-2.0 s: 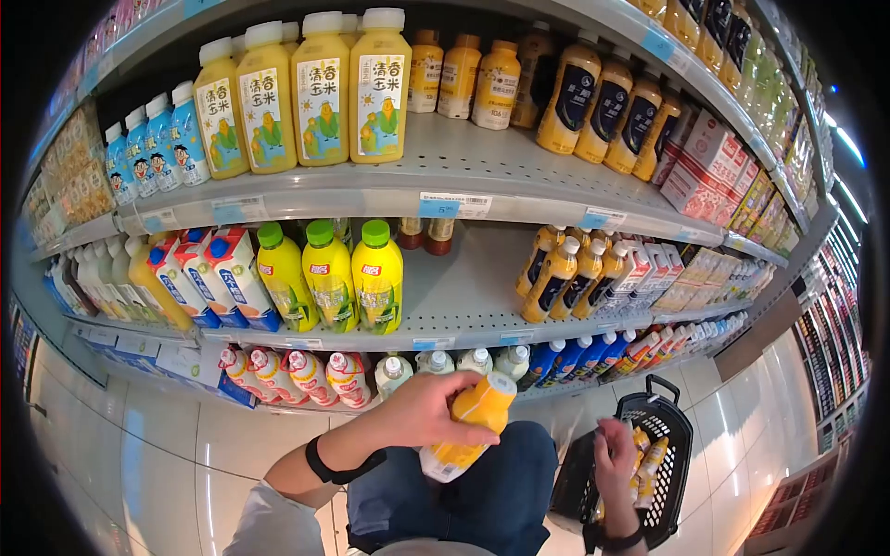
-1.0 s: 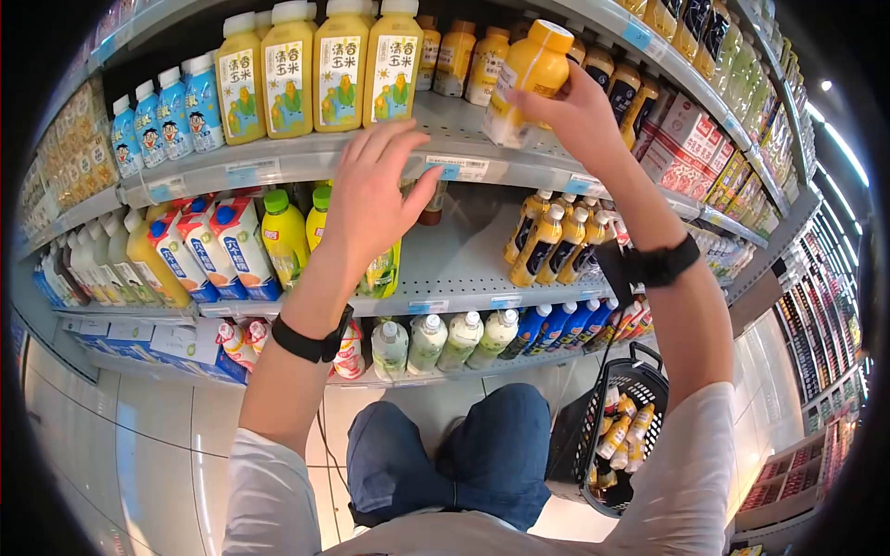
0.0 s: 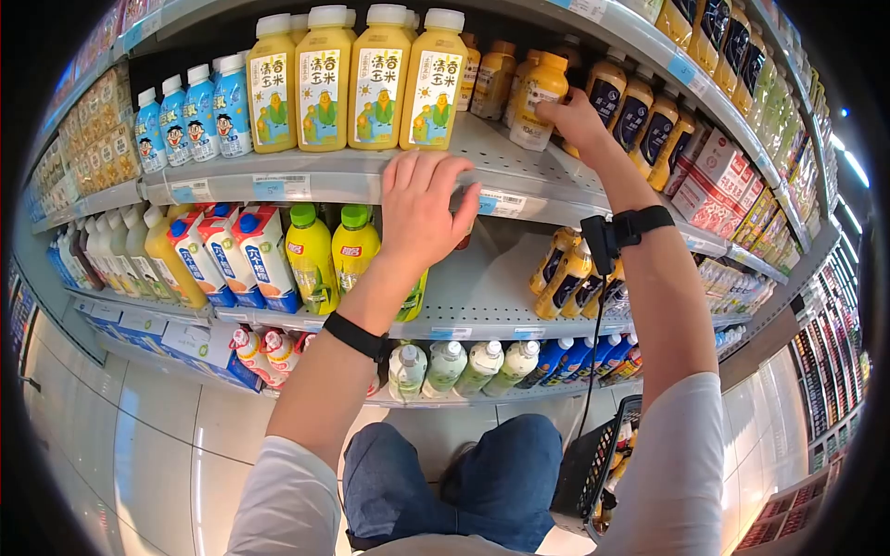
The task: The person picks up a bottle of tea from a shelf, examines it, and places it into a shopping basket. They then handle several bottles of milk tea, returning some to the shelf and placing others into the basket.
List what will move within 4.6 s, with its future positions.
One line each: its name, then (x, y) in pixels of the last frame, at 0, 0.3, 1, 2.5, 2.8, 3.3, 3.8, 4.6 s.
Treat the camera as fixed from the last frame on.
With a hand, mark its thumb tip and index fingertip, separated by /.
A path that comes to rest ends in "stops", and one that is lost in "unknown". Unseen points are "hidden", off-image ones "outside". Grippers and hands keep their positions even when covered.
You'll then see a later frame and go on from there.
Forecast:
left hand: (472, 186)/(466, 166) (467, 183)/(467, 168) (464, 183)/(466, 167) (464, 187)/(468, 167) (465, 186)/(468, 167) (458, 188)/(445, 162) (510, 374)/(518, 356) (496, 421)/(499, 412)
right hand: (533, 106)/(557, 98) (522, 117)/(554, 112) (516, 130)/(550, 119) (510, 125)/(558, 115) (588, 156)/(590, 130) (635, 481)/(637, 474) (613, 505)/(616, 505) (606, 475)/(627, 481)

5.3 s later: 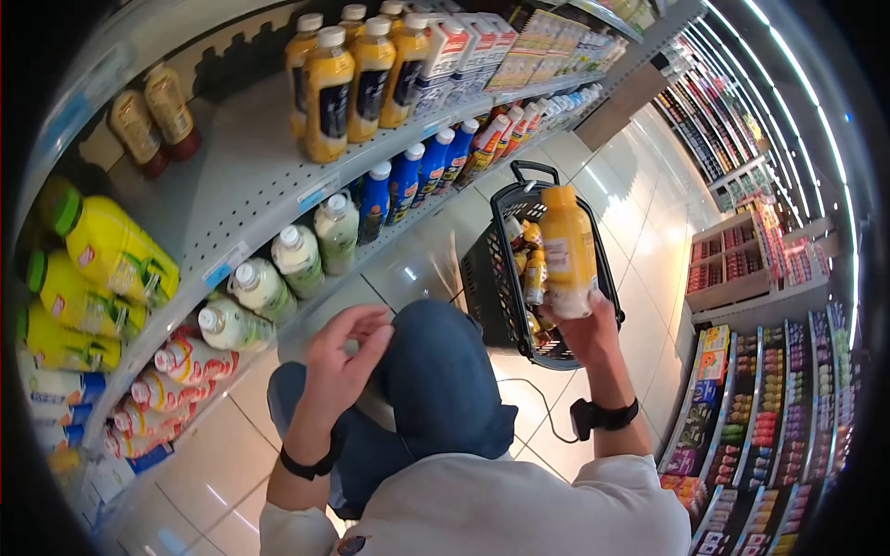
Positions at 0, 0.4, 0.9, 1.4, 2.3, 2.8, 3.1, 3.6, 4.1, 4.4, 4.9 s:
yellow and white milk tea bottle: (567, 253) (304, 376) (279, 430) (296, 435) (385, 329) hidden hidden hidden hidden hidden hidden
black plastic shopping basket: (528, 278) (528, 278) (528, 278) (528, 278) (528, 278) (548, 278) stops
left hand: (380, 330)/(378, 308) (277, 337)/(337, 302) (238, 379)/(299, 351) (283, 373)/(341, 360) (400, 381)/(342, 284) unknown
right hand: (593, 292)/(564, 268) (374, 461)/(356, 347) (362, 425)/(340, 333) (360, 448)/(306, 329) (438, 365)/(409, 262) (517, 359)/(540, 329) (512, 364)/(529, 339) (518, 362)/(525, 345) unknown

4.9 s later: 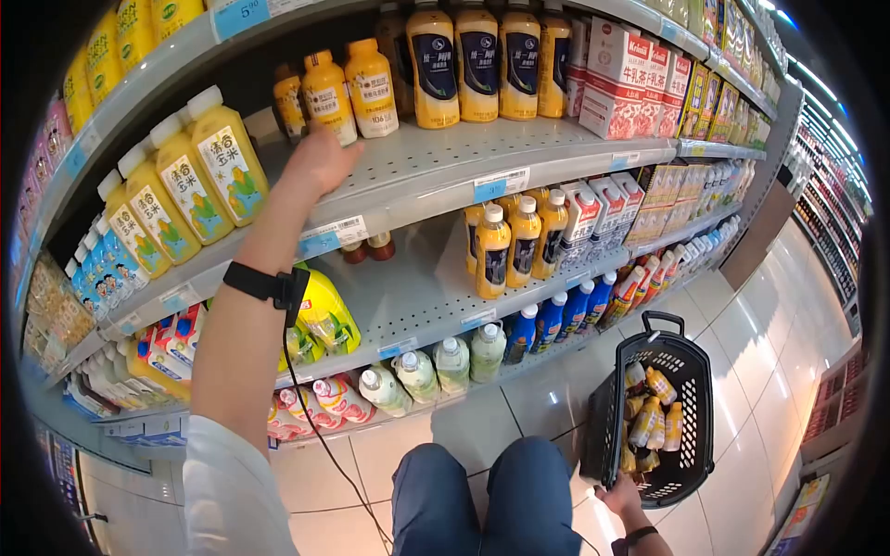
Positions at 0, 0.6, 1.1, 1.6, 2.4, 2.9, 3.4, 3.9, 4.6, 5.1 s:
yellow and white milk tea bottle: (644, 421) (644, 421) (649, 413) (650, 410) (699, 404) (596, 411) (572, 408) (489, 301) (315, 124) (315, 123)
black plastic shopping basket: (651, 420) (656, 420) (656, 420) (656, 420) (656, 420) (656, 420) (656, 420) (654, 404) (652, 387) (646, 388)
left hand: (361, 150)/(321, 133) (322, 123)/(302, 94) (304, 135)/(288, 128) (340, 145)/(322, 123) (390, 133)/(341, 85) (584, 438)/(589, 395) (579, 434)/(578, 396) (516, 334)/(482, 281) (345, 113)/(300, 115) (349, 145)/(287, 117)
right hand: (594, 489)/(613, 474) (641, 441)/(643, 449) (635, 423)/(656, 422) (632, 419)/(655, 421) (699, 407)/(692, 401) (596, 450)/(605, 405) (567, 455)/(581, 401) (605, 454)/(623, 427) stops

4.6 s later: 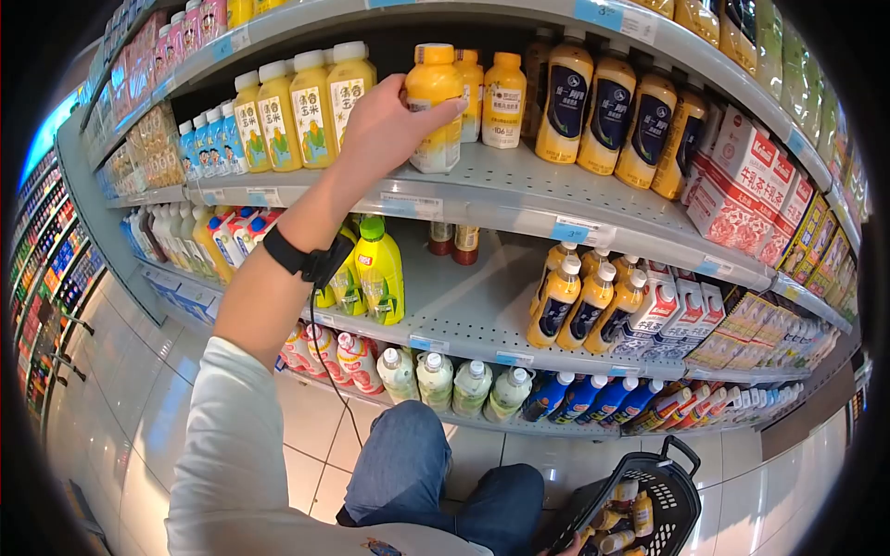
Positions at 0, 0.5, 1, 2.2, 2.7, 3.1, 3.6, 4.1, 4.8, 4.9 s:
yellow and white milk tea bottle: (642, 514) (642, 514) (642, 514) (642, 514) (642, 514) (642, 514) (642, 514) outside outside outside
black plastic shopping basket: (633, 512) (627, 509) hidden (626, 507) (627, 505) (627, 511) (621, 539) stops
left hand: (460, 108)/(425, 96) (457, 138)/(415, 93) unknown

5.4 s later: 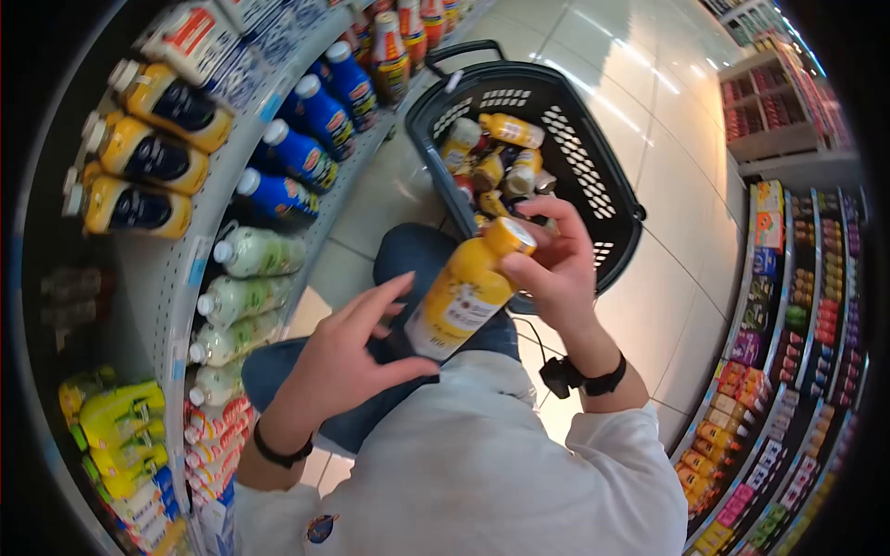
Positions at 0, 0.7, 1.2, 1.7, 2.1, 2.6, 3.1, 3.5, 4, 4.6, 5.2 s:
yellow and white milk tea bottle: (469, 289) (283, 311) (257, 313) (301, 312) (291, 321) (300, 313) hidden hidden hidden hidden hidden
black plastic shopping basket: (526, 174) (526, 174) (526, 174) (526, 174) (526, 174) (526, 174) (507, 158) (490, 139) (501, 147) (506, 152) (509, 154)
left hand: (425, 360)/(405, 283) (284, 290)/(361, 301) (272, 299)/(355, 333) (296, 304)/(382, 307) (305, 308)/(388, 320) (363, 337)/(383, 283) (78, 438)/(42, 392) unknown
right hand: (505, 262)/(524, 206) (338, 234)/(309, 242) (314, 230)/(296, 254) (323, 234)/(322, 248) (351, 248)/(329, 244) (368, 246)/(347, 215) (467, 268)/(471, 221) (468, 265)/(476, 218) (473, 268)/(473, 226) stops

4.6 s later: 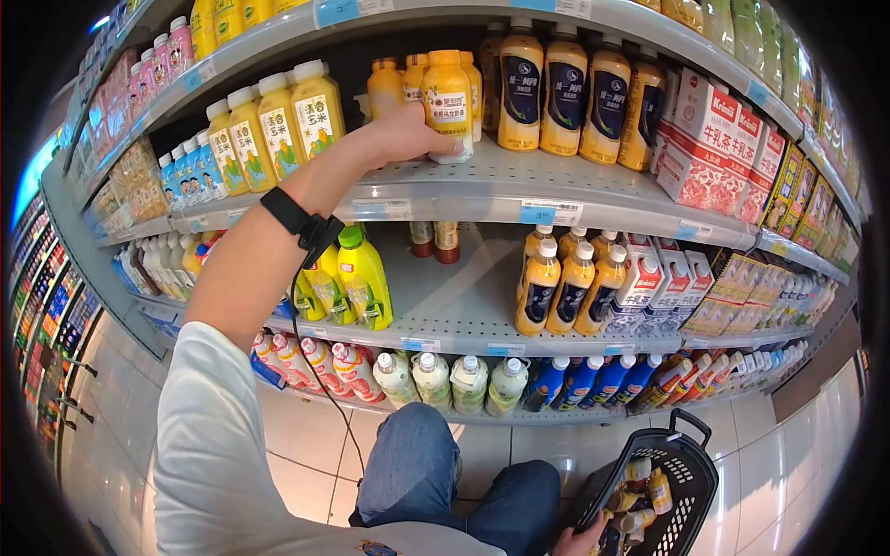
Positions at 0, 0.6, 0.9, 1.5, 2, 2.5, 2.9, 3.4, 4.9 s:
yellow and white milk tea bottle: (637, 520) (637, 520) (637, 520) (640, 516) (642, 512) (645, 524) (584, 515) (536, 455) (524, 462)
black plastic shopping basket: (648, 498) (649, 499) (648, 499) (636, 522) stops
left hand: (458, 153)/(448, 141) (476, 144)/(471, 136) (479, 140)/(465, 131) (444, 230)/(450, 180) (486, 466)/(508, 445) (486, 466)/(504, 448) (531, 508)/(560, 483) (544, 438)/(560, 418) (548, 406)/(557, 443)
right hand: (570, 529)/(601, 514) (572, 529)/(601, 512) (572, 529)/(602, 511) (618, 531)/(628, 524) (636, 508)/(654, 518) (654, 522)/(647, 518) (610, 548)/(587, 513) (540, 486)/(532, 461) (502, 471)/(485, 455)

